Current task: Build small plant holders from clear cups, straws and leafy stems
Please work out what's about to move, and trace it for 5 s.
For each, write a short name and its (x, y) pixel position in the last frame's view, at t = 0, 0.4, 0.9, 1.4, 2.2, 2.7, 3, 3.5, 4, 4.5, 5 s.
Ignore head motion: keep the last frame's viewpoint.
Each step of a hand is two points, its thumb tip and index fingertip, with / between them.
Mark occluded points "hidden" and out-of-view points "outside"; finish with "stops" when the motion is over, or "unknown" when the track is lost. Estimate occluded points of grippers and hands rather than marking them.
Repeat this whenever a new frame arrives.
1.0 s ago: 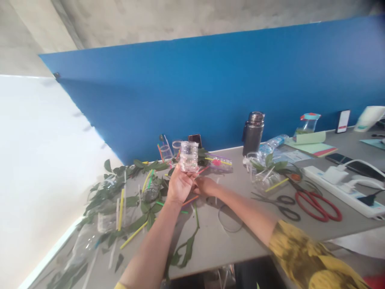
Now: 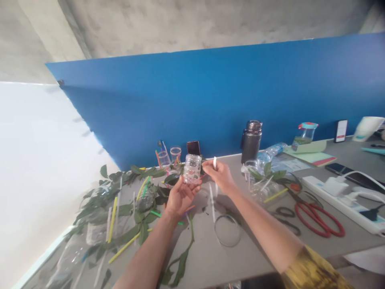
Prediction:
clear ribbed plastic cup: (192, 169) (193, 169) (188, 167) (189, 167) (197, 173) (197, 173) (197, 175) (196, 172) (192, 169) (194, 171) (196, 175)
white tape strip: (216, 177) (211, 179) (212, 185) (208, 188) (205, 164) (202, 164) (200, 163) (201, 161) (197, 159) (198, 160) (199, 164)
left hand: (184, 174)/(193, 175) (185, 175)/(191, 174) (182, 173)/(187, 173) (188, 177)/(184, 169) (200, 185)/(190, 171) (193, 183)/(193, 172) (188, 180)/(193, 171) (198, 181)/(188, 170) (189, 177)/(190, 173) (184, 175)/(197, 176) (184, 175)/(203, 184)
right hand: (204, 167)/(203, 168) (201, 173)/(203, 176) (199, 176)/(199, 177) (196, 177)/(198, 180) (208, 162)/(209, 164) (206, 164)/(207, 165) (206, 164)/(205, 167) (207, 163)/(206, 169) (208, 164)/(206, 162) (204, 164)/(209, 170) (202, 170)/(205, 170)

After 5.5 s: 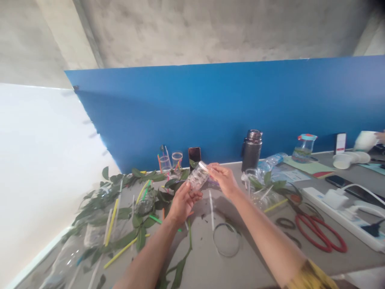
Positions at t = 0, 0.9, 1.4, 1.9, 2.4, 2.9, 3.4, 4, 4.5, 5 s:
clear ribbed plastic cup: (197, 177) (198, 179) (194, 173) (194, 174) (191, 173) (193, 173) (195, 174) (194, 175) (190, 173) (186, 161)
white tape strip: (203, 167) (204, 167) (197, 163) (198, 164) (194, 163) (196, 164) (199, 166) (197, 166) (193, 164) (185, 150)
white tape strip: (212, 210) (212, 210) (212, 210) (208, 203) (199, 200) (207, 202) (209, 201) (210, 201) (199, 190) (189, 176)
left hand: (190, 182)/(195, 183) (194, 185)/(193, 181) (188, 181)/(189, 181) (187, 180)/(187, 181) (186, 181)/(183, 176) (193, 186)/(185, 174) (193, 186)/(187, 177) (194, 185)/(187, 178) (186, 181)/(188, 178) (182, 171)/(189, 168)
right hand: (207, 170)/(205, 172) (206, 172)/(209, 179) (213, 170)/(213, 175) (211, 191)/(212, 195) (202, 184)/(204, 182) (196, 184)/(197, 187) (195, 186)/(199, 188) (197, 187)/(198, 188) (197, 184)/(198, 186) (195, 171)/(197, 172)

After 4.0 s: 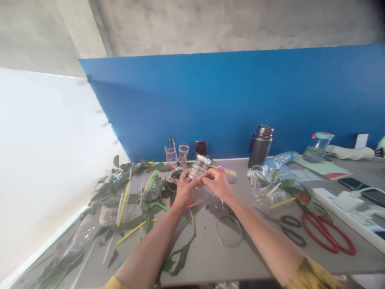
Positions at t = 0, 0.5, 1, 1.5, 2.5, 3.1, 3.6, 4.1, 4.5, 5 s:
clear ribbed plastic cup: (200, 167) (197, 165) (193, 153) (196, 157) (196, 160) (199, 166) (204, 167) (205, 163) (205, 163) (202, 167)
white tape strip: (204, 159) (200, 156) (192, 142) (196, 148) (195, 152) (200, 158) (205, 158) (205, 157) (205, 158) (200, 158)
white tape strip: (215, 193) (205, 182) (197, 167) (195, 167) (197, 165) (197, 168) (201, 172) (203, 167) (203, 168) (203, 172)
left hand: (200, 177)/(193, 170) (193, 173)/(194, 170) (189, 162)/(196, 160) (190, 163)/(199, 163) (190, 166)/(200, 165) (194, 169)/(203, 171) (199, 172)/(206, 175) (204, 172)/(205, 168) (204, 173)/(204, 168) (198, 171)/(208, 171)
right hand: (202, 179)/(204, 180) (202, 176)/(203, 178) (202, 163)/(204, 164) (199, 167)/(205, 166) (202, 168)/(205, 165) (204, 172)/(209, 174) (206, 173)/(213, 177) (207, 172)/(213, 177) (208, 174)/(214, 176) (213, 170)/(214, 171)

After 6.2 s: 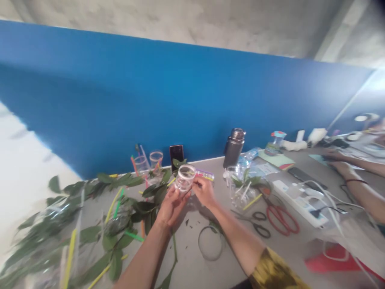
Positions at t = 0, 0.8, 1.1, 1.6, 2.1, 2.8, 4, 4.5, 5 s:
clear ribbed plastic cup: (185, 178) (177, 177) (182, 177) (175, 177) (198, 195) (182, 181) (180, 182) (184, 181) (185, 182)
white tape strip: (187, 172) (177, 169) (184, 172) (175, 168) hidden hidden hidden hidden hidden
left hand: (179, 188)/(181, 181) (176, 185)/(179, 179) (180, 188)/(180, 180) (171, 186)/(179, 181) (185, 191)/(196, 206) (176, 188)/(180, 185) (173, 186)/(185, 187) (178, 187)/(182, 184) (181, 188)/(181, 182)
right hand: (191, 185)/(188, 187) (187, 181)/(185, 182) (187, 182)/(186, 184) (193, 182)/(191, 182) (202, 175)/(201, 176) (206, 173)/(208, 175) (195, 177)/(194, 179) (195, 178)/(194, 178) (197, 178)/(198, 182)

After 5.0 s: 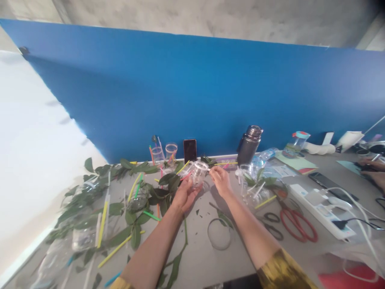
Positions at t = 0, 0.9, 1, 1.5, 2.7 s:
clear ribbed plastic cup: (199, 173) (203, 183) (204, 183) (204, 181) (200, 175)
left hand: (194, 179)/(194, 174) (195, 183)/(194, 175) (195, 183)/(194, 175) (196, 183)/(193, 178) (187, 176)/(199, 180)
right hand: (210, 171)/(211, 175) (216, 167)/(214, 166) (213, 173)/(209, 167) (208, 174)/(206, 173) (222, 167)/(222, 165)

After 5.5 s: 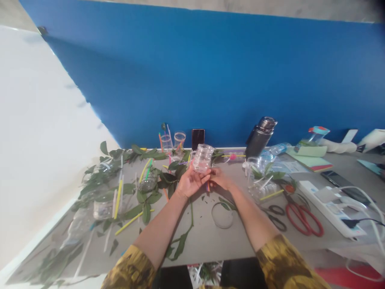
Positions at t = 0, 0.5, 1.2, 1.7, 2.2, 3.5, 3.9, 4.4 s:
clear ribbed plastic cup: (203, 158) (200, 158) (204, 161) (205, 163) (204, 166) stops
orange straw: (209, 184) (214, 167) (213, 162) (216, 161) (214, 162) (215, 165) (216, 165) (220, 163)
left hand: (194, 164)/(202, 164) (194, 164)/(199, 164) (200, 167)/(198, 164) (205, 171)/(200, 166) stops
right hand: (205, 178)/(206, 179) (209, 167)/(212, 171) (210, 163)/(212, 165) (211, 163)/(213, 165) (211, 163)/(216, 160) (215, 159)/(216, 163) (215, 160)/(215, 161) (211, 164)/(212, 166)

